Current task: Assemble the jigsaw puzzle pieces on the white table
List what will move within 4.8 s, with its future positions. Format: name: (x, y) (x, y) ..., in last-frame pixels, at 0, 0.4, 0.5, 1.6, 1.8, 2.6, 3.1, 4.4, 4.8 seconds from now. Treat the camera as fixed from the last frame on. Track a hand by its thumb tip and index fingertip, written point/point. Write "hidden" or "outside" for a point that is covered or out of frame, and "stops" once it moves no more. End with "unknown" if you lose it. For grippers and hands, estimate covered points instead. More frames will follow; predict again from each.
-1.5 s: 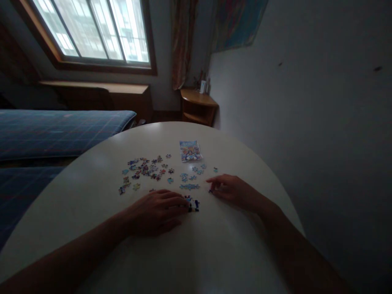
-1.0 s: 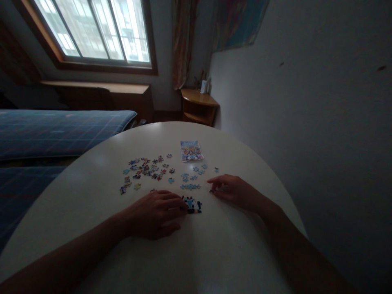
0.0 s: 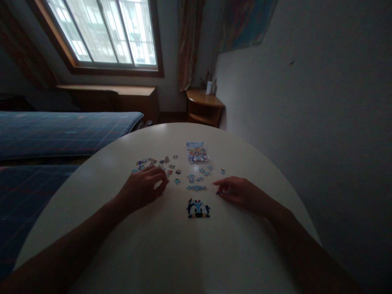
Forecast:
left hand: (166, 180)/(165, 182) (154, 169)/(155, 170) (160, 174)/(162, 172) (143, 170)/(143, 170) (148, 171)/(151, 170) (133, 172)/(135, 171) (137, 167)/(141, 166) (135, 163)/(137, 162) (127, 172)/(127, 173)

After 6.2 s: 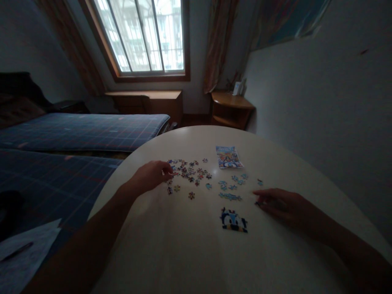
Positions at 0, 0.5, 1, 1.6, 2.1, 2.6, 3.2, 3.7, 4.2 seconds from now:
assembled dark blue puzzle section: (233, 220) (233, 220) (233, 220) (233, 220) (233, 220) (233, 220) (233, 220) (235, 231) (235, 231)
black and white puzzle piece: hidden hidden hidden hidden hidden hidden (190, 171) (209, 193) (223, 207)
left hand: (172, 176)/(171, 177) (183, 172)/(188, 171) (175, 161)/(177, 162) (176, 168)/(176, 169) (178, 168)/(178, 168) (178, 168)/(180, 169) (186, 170)/(187, 170) (204, 191)/(203, 193) (219, 206)/(219, 208)
right hand: (261, 204)/(252, 195) (261, 204)/(252, 195) (262, 204)/(252, 195) (262, 205)/(252, 195) (262, 204)/(252, 195) (262, 204)/(252, 194) (252, 210)/(244, 203) (240, 238)/(230, 223) (229, 211)/(225, 206)

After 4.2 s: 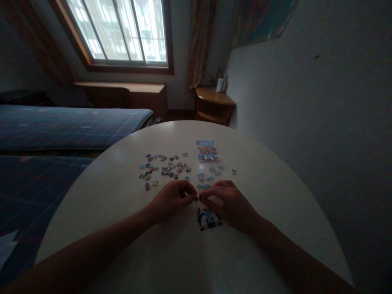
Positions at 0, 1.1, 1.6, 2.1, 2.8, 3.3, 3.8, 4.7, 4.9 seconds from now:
black and white puzzle piece: (199, 198) (205, 202) stops
left hand: (195, 197)/(195, 198) (199, 217)/(200, 194) (198, 216)/(202, 197) (194, 207)/(197, 197) (150, 160)/(150, 158) (147, 157)/(150, 159) (149, 159)/(151, 159) (145, 167)/(146, 167) (146, 166)/(147, 166)
right hand: (203, 200)/(200, 196) (210, 206)/(207, 203) (211, 206)/(207, 202) (220, 198)/(217, 196) (232, 190)/(230, 192) (232, 189)/(228, 187) stops

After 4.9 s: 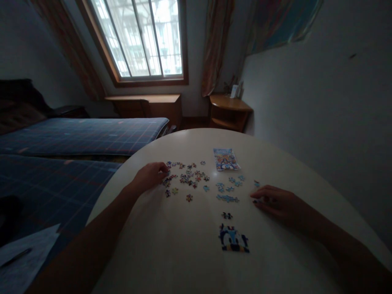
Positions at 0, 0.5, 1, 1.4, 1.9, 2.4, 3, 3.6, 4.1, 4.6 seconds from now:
light blue puzzle piece: hidden (176, 174) (217, 203) (223, 209) (224, 209) (224, 203) (225, 208) (244, 187) stops
left hand: (166, 174)/(167, 174) (176, 172)/(177, 172) (213, 202)/(212, 204) (220, 209)/(220, 211) (226, 215)/(221, 208) (227, 208)/(223, 209) (227, 206)/(219, 209) (221, 218)/(229, 197) (222, 220)/(228, 202) (222, 223)/(230, 202)
right hand: (255, 203)/(251, 200) (255, 202)/(250, 200) (225, 215)/(221, 198) (225, 213)/(220, 206) (227, 208)/(224, 205) (229, 206)/(223, 204) (226, 213)/(221, 203) (247, 192)/(242, 185) (249, 190)/(245, 185) (248, 190)/(245, 184)

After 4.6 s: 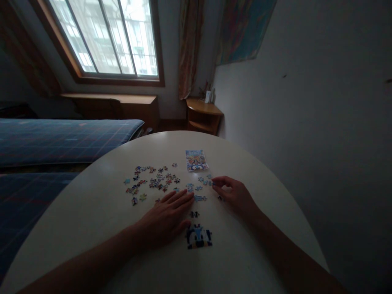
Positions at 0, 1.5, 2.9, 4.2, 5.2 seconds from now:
light blue puzzle piece: (211, 183) (190, 201) (194, 201) (183, 194) hidden
light blue strip of joined puzzle pieces: (199, 198) hidden (196, 201) (193, 200) (194, 204)
left hand: (189, 222)/(197, 200) (187, 202)/(190, 210) (187, 205)/(191, 203) (177, 195)/(181, 195) (178, 196)/(180, 197)
right hand: (213, 186)/(211, 181) (190, 206)/(194, 204) (191, 206)/(201, 205) (194, 202)/(193, 197) (201, 204)/(194, 204)

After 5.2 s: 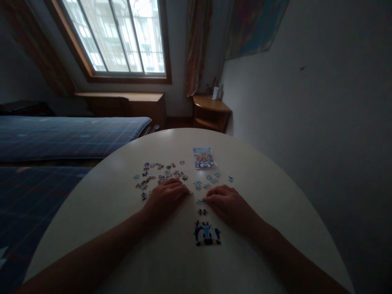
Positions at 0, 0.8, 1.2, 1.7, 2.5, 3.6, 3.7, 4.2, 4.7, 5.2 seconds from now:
teal puzzle piece: (137, 176) (137, 176) (137, 176) (137, 176) (137, 176) (137, 176) (137, 176) (137, 176) (139, 175) (189, 190)
left hand: (186, 194)/(188, 194) (174, 189)/(178, 176) (186, 206)/(196, 194) (187, 206)/(197, 198) (153, 169)/(154, 167) (137, 164)/(139, 165) (138, 164)/(139, 166) (134, 171)/(134, 175) (139, 175)/(136, 175) (185, 189)/(185, 190)
right hand: (209, 202)/(203, 202) (211, 199)/(205, 190) (238, 180)/(231, 178) (236, 169)/(234, 171) (227, 197)/(222, 175) (230, 193)/(226, 174) (230, 192)/(226, 174) (231, 192)/(226, 174) (232, 193)/(227, 174) (201, 195)/(199, 186)

